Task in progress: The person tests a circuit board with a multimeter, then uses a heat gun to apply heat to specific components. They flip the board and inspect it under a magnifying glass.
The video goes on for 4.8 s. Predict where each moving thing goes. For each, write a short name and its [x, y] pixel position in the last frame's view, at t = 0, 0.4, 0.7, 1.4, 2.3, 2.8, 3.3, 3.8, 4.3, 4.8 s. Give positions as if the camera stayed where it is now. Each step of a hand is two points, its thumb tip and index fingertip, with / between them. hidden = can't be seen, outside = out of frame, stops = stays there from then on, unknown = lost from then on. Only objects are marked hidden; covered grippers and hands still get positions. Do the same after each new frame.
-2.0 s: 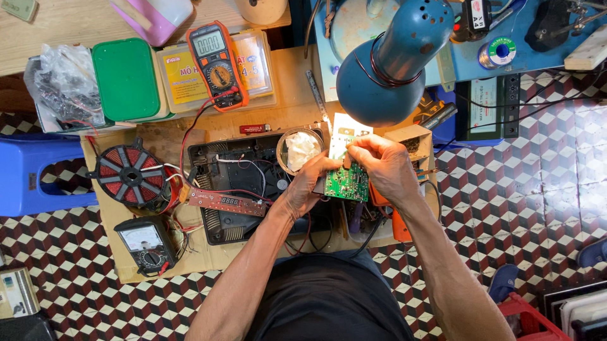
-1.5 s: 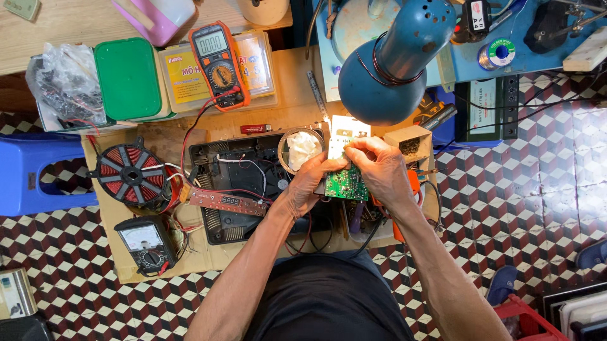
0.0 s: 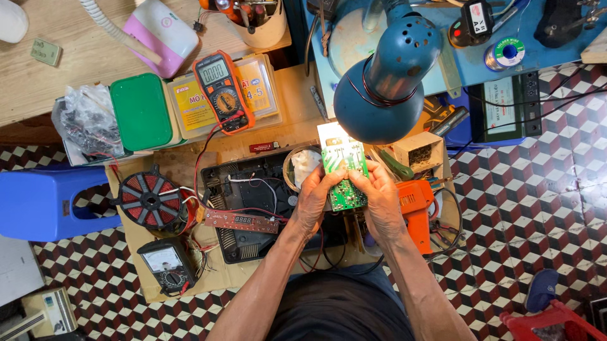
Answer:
green circuit board with heat sink: [343, 169] [343, 166] [343, 167] [338, 167] [308, 175] [311, 177] [305, 182] [302, 180] [311, 174] [315, 160]
left hand: [340, 172]/[345, 159] [340, 172]/[344, 164] [342, 173]/[345, 164] [338, 174]/[341, 163] [307, 182]/[310, 168] [315, 195]/[298, 166] [301, 195]/[289, 172] [296, 191]/[282, 170] [301, 186]/[291, 161] [305, 168]/[296, 141]
right hand: [354, 173]/[353, 161] [352, 175]/[354, 158] [353, 176]/[354, 155] [346, 175]/[350, 155] [333, 177]/[335, 173] [342, 181]/[344, 178] [337, 185]/[339, 180] [329, 186]/[330, 184] [343, 181]/[343, 179] [343, 169]/[343, 168]

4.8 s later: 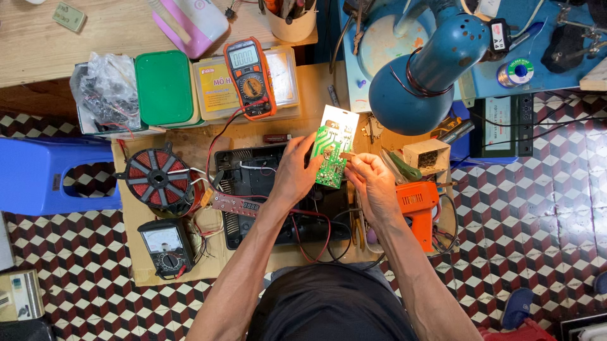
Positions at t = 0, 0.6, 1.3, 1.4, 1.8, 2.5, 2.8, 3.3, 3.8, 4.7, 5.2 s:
green circuit board with heat sink: [333, 149] [330, 150] [327, 155] [323, 157] [315, 156] stops
small brown sandpaper piece: [346, 155] [377, 158] [437, 84] [431, 88] stops
orange soldering gun: [417, 203] [417, 203] [417, 203] [417, 203] [410, 206] [448, 248] [463, 280] [463, 220] [446, 191] [451, 191] [452, 191]
looped gray solder wire: [271, 184] [271, 184] [271, 184] [271, 184] [271, 184] [271, 184] [271, 184] [271, 184] [271, 184] [226, 187] [212, 163]
left hand: [320, 157]/[314, 132] [319, 154]/[305, 134] [324, 149]/[317, 137] [320, 150]/[312, 137] [230, 166]/[235, 158] [244, 216]/[246, 210] [298, 205]/[294, 203] [297, 205]/[295, 216] [292, 211]/[293, 218] [255, 199]/[258, 197] [250, 176]/[250, 172]
right hand: [357, 161]/[356, 160] [397, 170]/[395, 167] [454, 75]/[450, 78] [468, 79]/[461, 78] [418, 223]/[437, 213] [416, 260]/[430, 239] [425, 265]/[431, 258] [435, 217]/[433, 219] [421, 192]/[420, 198] [426, 194]/[427, 195] [426, 192]/[427, 194]

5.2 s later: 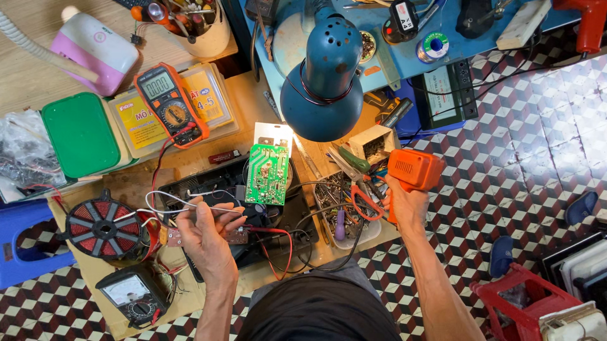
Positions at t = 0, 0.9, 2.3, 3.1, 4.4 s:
orange soldering gun: [414, 170] [407, 170] [383, 219] [334, 203] [327, 199]
looped gray solder wire: [159, 201] [141, 209] [200, 136] [207, 157] [212, 161]
left hand: [200, 208]/[201, 201] [191, 210]/[190, 208] [237, 159]/[234, 159] [238, 165]/[236, 160] [241, 166]/[236, 162]
right hand: [389, 177]/[391, 178] [383, 178]/[389, 177] [350, 237]/[349, 221] [309, 226]/[307, 213] [303, 215]/[307, 202]

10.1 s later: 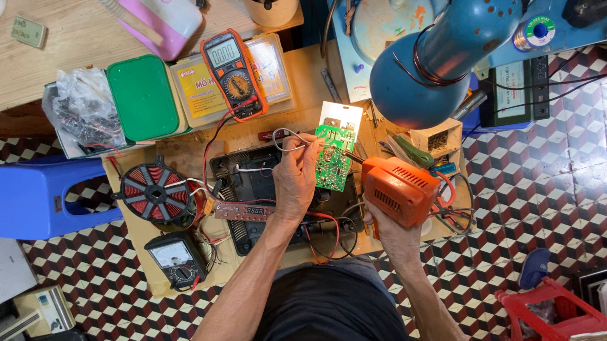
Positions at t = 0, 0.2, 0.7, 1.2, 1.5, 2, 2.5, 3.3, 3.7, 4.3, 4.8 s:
orange soldering gun: [399, 190] [399, 191] [398, 191] [398, 191] [395, 190] [399, 193] [405, 198] [409, 198] stops
looped gray solder wire: [285, 138] [285, 138] [287, 139] [308, 145] [321, 149] [327, 142] [337, 139] [344, 135] [337, 145] [334, 148] [311, 130]
left hand: [316, 148]/[309, 141] [316, 148]/[309, 141] [318, 149]/[309, 140] [326, 152]/[321, 143] [330, 151]/[325, 143] [335, 151]/[335, 138] [336, 148]/[327, 146] [338, 148]/[332, 143] [336, 148]/[325, 149] [335, 154]/[333, 148] [323, 146]/[323, 132]
right hand: [367, 204]/[371, 194] [368, 204]/[370, 194] [367, 203]/[373, 191] [365, 204]/[374, 190] [364, 204]/[377, 186] [366, 203]/[388, 179] [370, 211]/[375, 198] [374, 208]/[379, 199] [376, 211]/[382, 201] [377, 212]/[381, 203] [372, 219]/[372, 206]

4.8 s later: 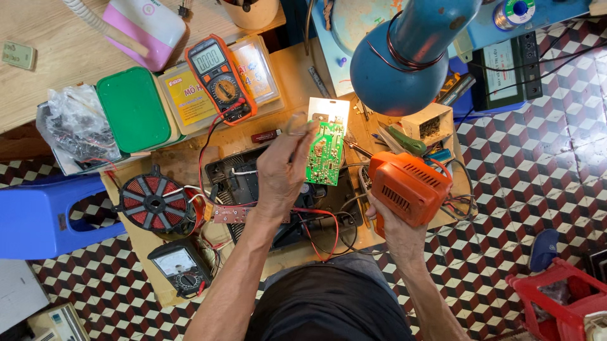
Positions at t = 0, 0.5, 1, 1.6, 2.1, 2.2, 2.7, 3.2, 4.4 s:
orange soldering gun: [409, 188] [403, 189] [397, 190] stops
looped gray solder wire: [298, 123] [260, 157] [257, 163] stops
left hand: [312, 138]/[310, 124] [266, 176]/[264, 178] [283, 178]/[275, 169] [292, 169]/[297, 176] stops
right hand: [369, 209]/[369, 196] [368, 205]/[369, 196] [364, 204]/[365, 199] [362, 201]/[365, 195] [364, 203]/[365, 197] [363, 203]/[365, 197] [361, 199]/[363, 193] [365, 203]/[365, 195] [364, 204]/[365, 199]

